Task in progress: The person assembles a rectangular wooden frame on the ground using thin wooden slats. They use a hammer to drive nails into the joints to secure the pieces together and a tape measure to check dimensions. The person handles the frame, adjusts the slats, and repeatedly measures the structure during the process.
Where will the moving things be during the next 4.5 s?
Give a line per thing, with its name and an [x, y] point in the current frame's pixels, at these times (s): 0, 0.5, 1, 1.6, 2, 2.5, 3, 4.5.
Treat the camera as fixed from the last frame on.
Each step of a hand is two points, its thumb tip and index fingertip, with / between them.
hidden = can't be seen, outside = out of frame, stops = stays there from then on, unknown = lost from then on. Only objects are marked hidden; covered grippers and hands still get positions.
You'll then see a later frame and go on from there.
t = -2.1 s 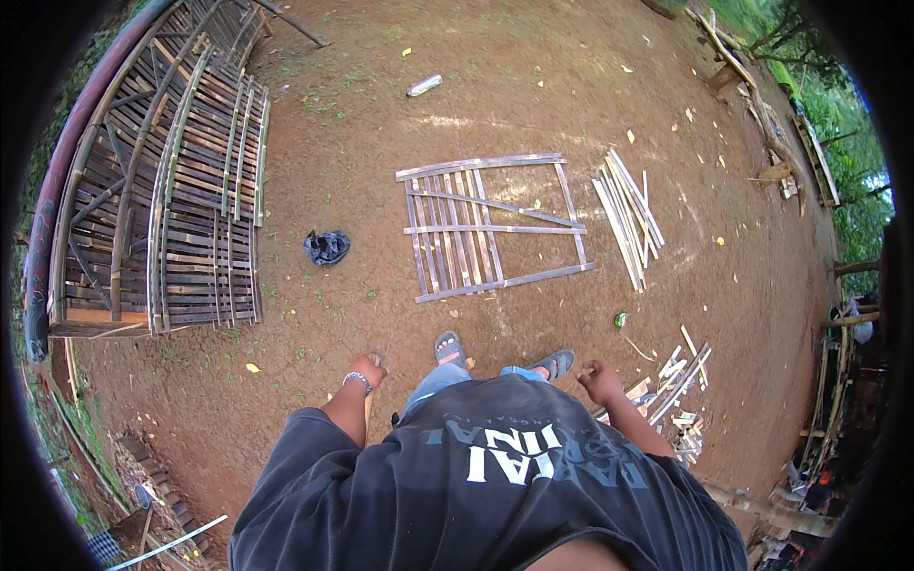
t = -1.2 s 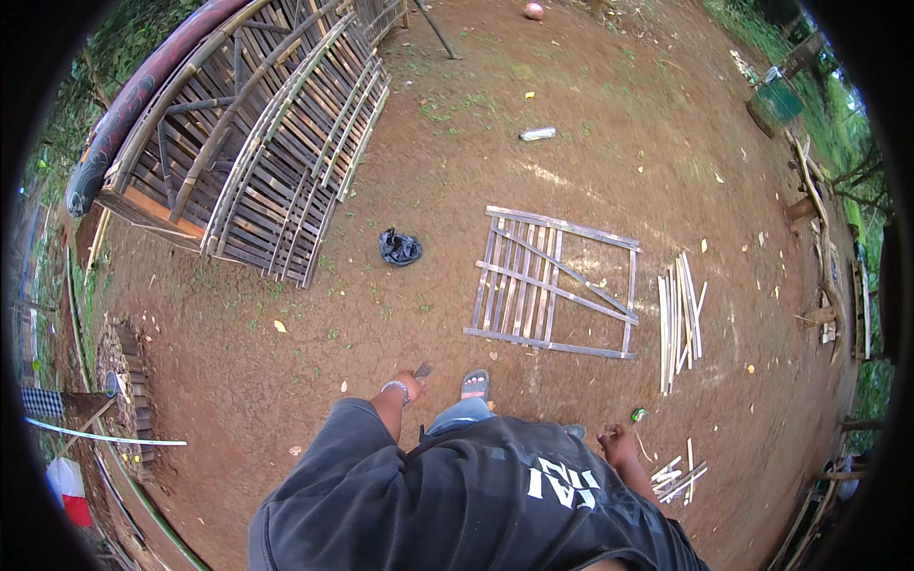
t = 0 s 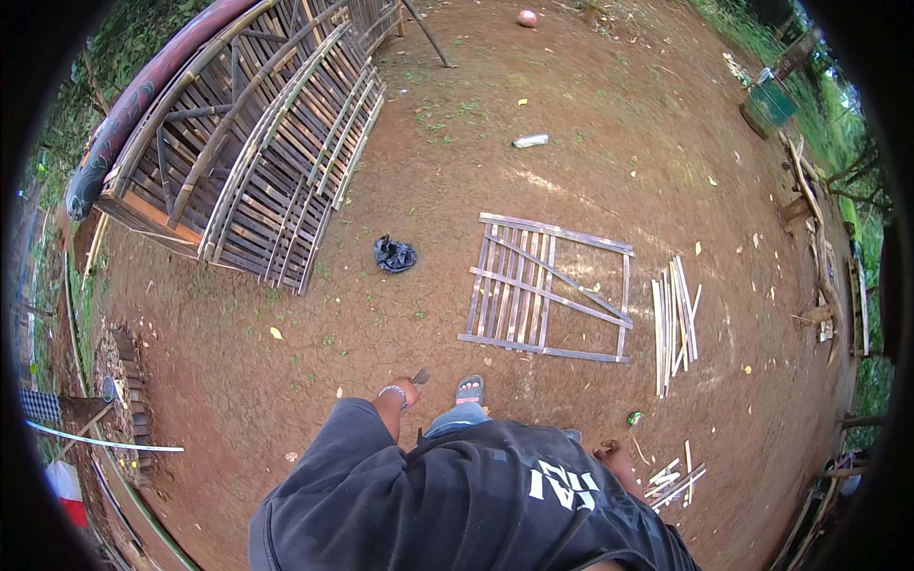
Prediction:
wooden-handled hammer: [418, 378] [420, 377] [419, 378] [416, 378] [408, 369] [441, 356] [521, 341] [555, 343]
left hand: [421, 391]/[410, 389] [426, 390]/[410, 387] [422, 392]/[410, 387] [422, 390]/[406, 386] [410, 387]/[396, 378] [445, 373]/[429, 369] [536, 351]/[523, 355] [565, 356]/[554, 359]
right hand: [594, 451]/[605, 446] [590, 450]/[602, 444] [592, 450]/[603, 444] [588, 448]/[600, 442] [591, 442]/[604, 437] [603, 475]/[614, 473] [672, 386]/[673, 387] [655, 396]/[658, 396]

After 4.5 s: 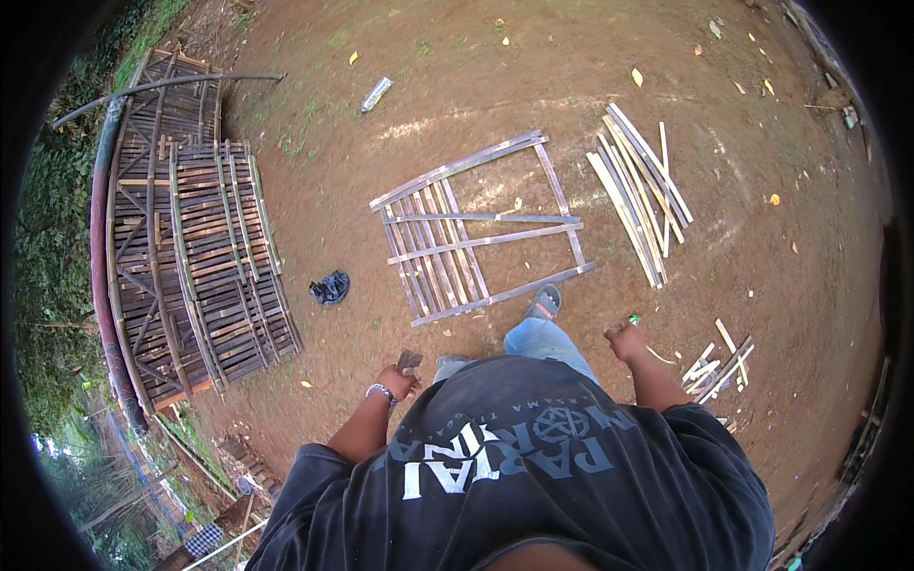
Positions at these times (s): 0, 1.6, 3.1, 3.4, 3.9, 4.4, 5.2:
wooden-handled hammer: [406, 367] [449, 353] [381, 383] [351, 381] [332, 365] [447, 318] [500, 219]
green tape measure: [633, 320] [631, 327] [380, 362] [332, 352] [315, 348] [437, 349] [476, 313]
left hand: [418, 377]/[414, 380] [458, 362]/[452, 356] [402, 366]/[402, 349] [342, 355]/[344, 332] [304, 365]/[334, 317] [456, 353]/[461, 323] [494, 325]/[490, 298]
right hand: [605, 332]/[616, 325] [621, 334]/[640, 337] [396, 389]/[405, 332] [387, 398]/[393, 354] [390, 384]/[389, 328] [465, 348]/[472, 335] [527, 265]/[531, 251]

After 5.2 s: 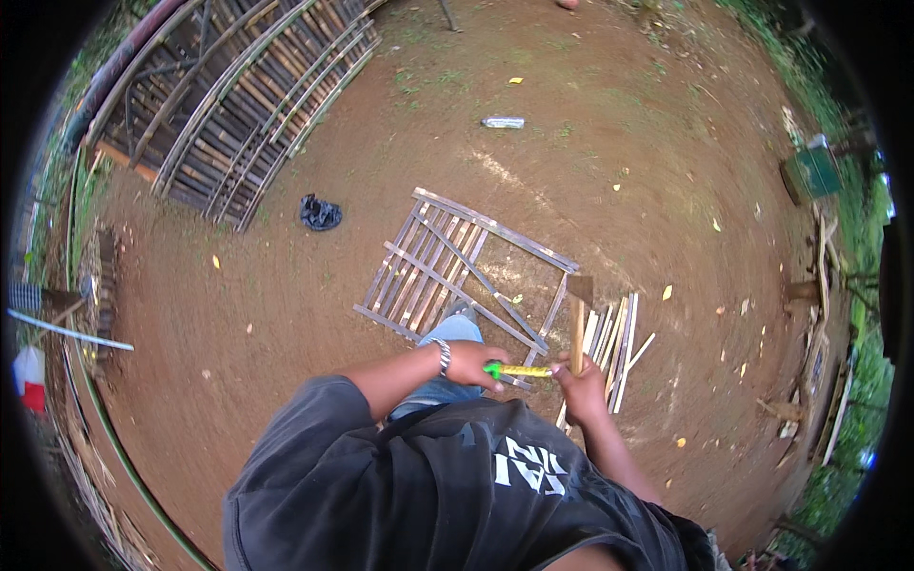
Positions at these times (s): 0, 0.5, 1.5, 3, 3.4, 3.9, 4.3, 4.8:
wooden-handled hammer: [577, 328] [557, 255] [479, 73] [349, 147] [377, 210] [399, 200] stops
green tape measure: [494, 371] [435, 333] [519, 214] [484, 93] [484, 162] [446, 158] stops
long dark bamboo slat: [486, 283] [486, 283] [486, 283] [486, 283] [486, 283] [455, 276] [459, 295] [476, 293]
left hand: [498, 390]/[501, 366] [444, 324]/[442, 325] [510, 203]/[516, 206] [483, 108]/[478, 106] [479, 173]/[480, 170] [444, 168]/[443, 166] stops
right hand: [553, 368]/[560, 361] [580, 306]/[587, 301] [532, 104]/[532, 105] [345, 135]/[336, 145] [361, 206]/[353, 215] [418, 217]/[417, 232] [407, 229]/[409, 240] [406, 232]/[407, 243]

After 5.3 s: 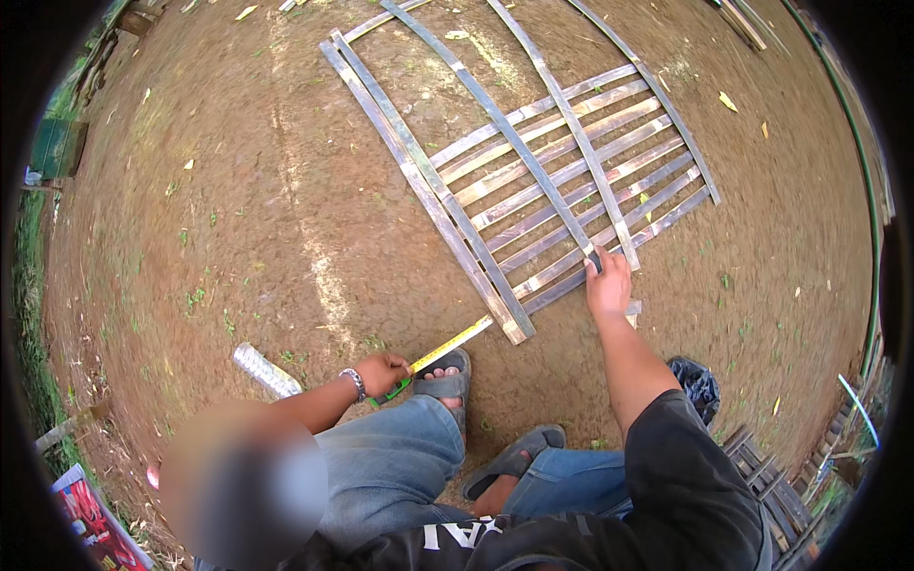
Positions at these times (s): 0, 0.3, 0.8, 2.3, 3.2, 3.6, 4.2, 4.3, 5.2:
green tape measure: [391, 390] [399, 384] [396, 383] [400, 377] [493, 337] [510, 337] [464, 342] [464, 343] [453, 351]
long dark bamboo slat: [500, 121] [514, 128] [552, 123] [460, 69] [512, 149] [507, 145] [513, 155] [511, 159] [503, 165]
left hand: [410, 373]/[407, 380] [417, 367]/[412, 374] [415, 368]/[412, 373] [418, 356]/[417, 364] [515, 317]/[505, 323] [519, 318]/[517, 318] [487, 323]/[479, 327] [486, 322]/[480, 326] [477, 328]/[478, 332]
right hand: [588, 266]/[598, 247] [590, 277]/[597, 255] [574, 266]/[579, 237] [554, 229]/[547, 190] [577, 225]/[550, 190] [576, 227]/[549, 188] [577, 226]/[551, 189] [577, 226]/[551, 190] [569, 229]/[545, 192]

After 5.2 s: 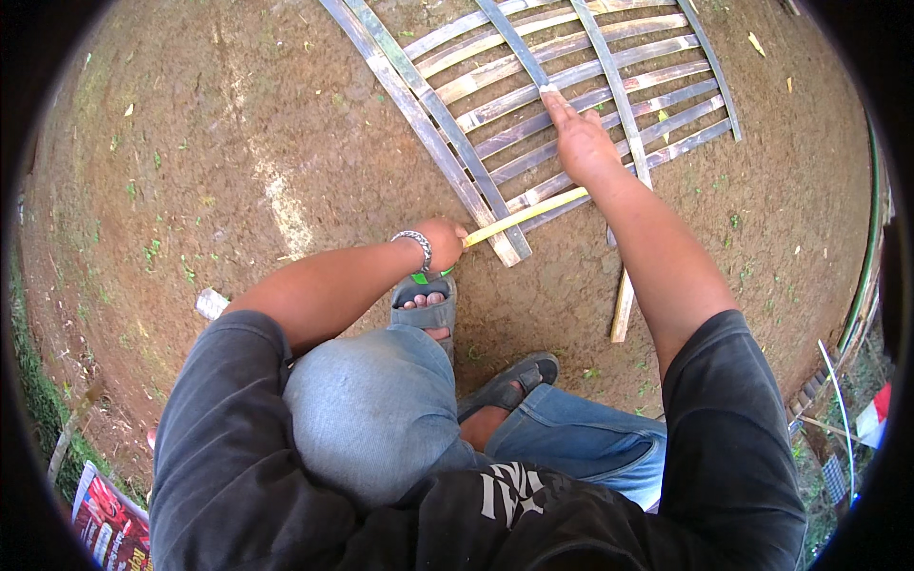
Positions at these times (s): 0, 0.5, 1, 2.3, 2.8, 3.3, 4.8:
left hand: [463, 246]/[464, 250] [463, 247]/[459, 251] [448, 252]/[442, 255] [456, 258]/[456, 259] [450, 268]/[458, 266] [446, 266]/[456, 263] [455, 262]/[455, 260]

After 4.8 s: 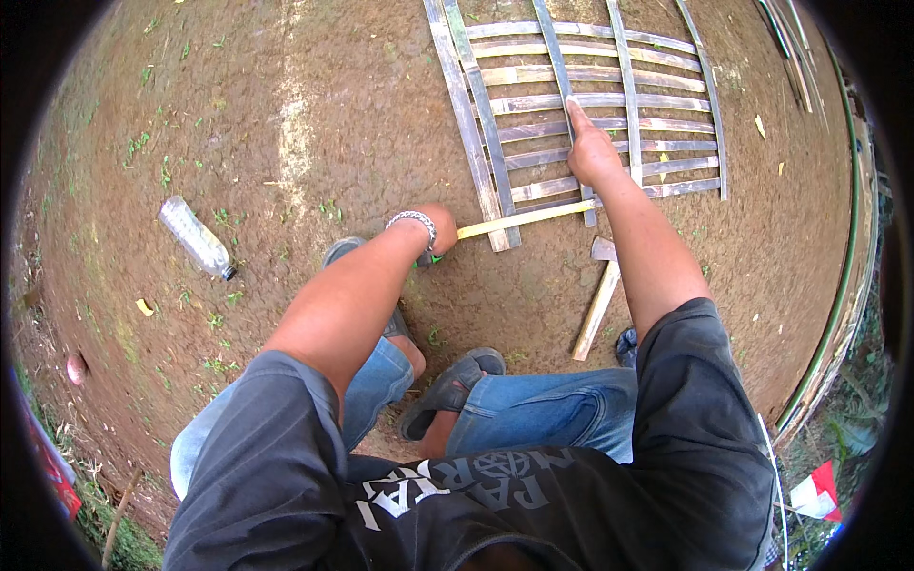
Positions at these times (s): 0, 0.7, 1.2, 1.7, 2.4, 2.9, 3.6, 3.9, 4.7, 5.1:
green tape measure: [428, 258] [427, 259] [425, 259] [422, 260] [474, 321] [494, 340] [509, 328] stops
long dark bamboo slat: [558, 64] [558, 64] [558, 63] [556, 63] [555, 62] [554, 61] [552, 37] [549, 35] [558, 50] [568, 57]
left hand: [438, 242]/[437, 242] [439, 243]/[438, 242] [436, 241]/[439, 243] [439, 242]/[438, 245] [488, 314]/[478, 307] [516, 349]/[496, 324] [591, 103]/[602, 86] [607, 97]/[615, 69] [586, 109]/[600, 73] [586, 101]/[600, 72]
right hand: [586, 149]/[571, 103] [586, 147]/[570, 104] [587, 149]/[571, 103] [582, 150]/[568, 105] [575, 154]/[567, 106] [583, 150]/[566, 107] [576, 146]/[557, 121] [578, 145]/[557, 124] [570, 218]/[613, 222] [572, 199]/[612, 213]

